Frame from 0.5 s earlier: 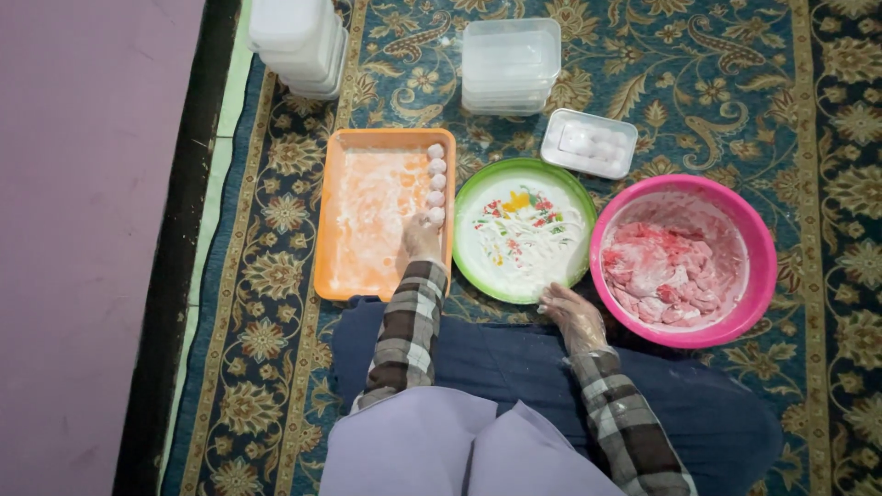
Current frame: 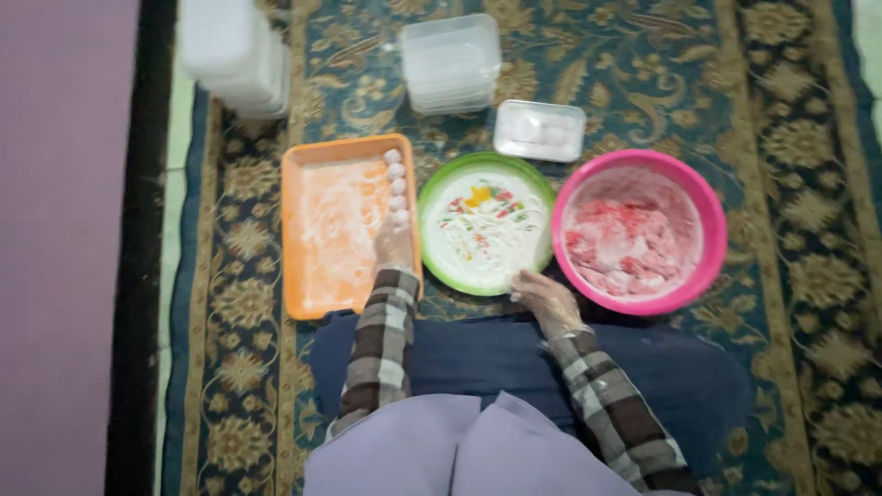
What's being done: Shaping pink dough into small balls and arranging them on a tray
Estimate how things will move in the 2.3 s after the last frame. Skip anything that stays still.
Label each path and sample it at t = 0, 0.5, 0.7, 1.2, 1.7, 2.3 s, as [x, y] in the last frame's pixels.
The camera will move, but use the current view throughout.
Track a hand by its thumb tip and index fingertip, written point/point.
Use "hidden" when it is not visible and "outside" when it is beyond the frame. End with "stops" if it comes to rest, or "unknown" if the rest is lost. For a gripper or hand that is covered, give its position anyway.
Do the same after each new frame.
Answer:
left hand: [397, 213]/[410, 204] [452, 233]/[443, 220] [511, 252]/[500, 235] [602, 282]/[608, 268] [599, 281]/[606, 263] [591, 279]/[598, 260]
right hand: [527, 290]/[523, 272] [652, 267]/[660, 253] [658, 263]/[656, 259] [638, 276]/[647, 271] [658, 258]/[658, 247] [607, 291]/[638, 283]

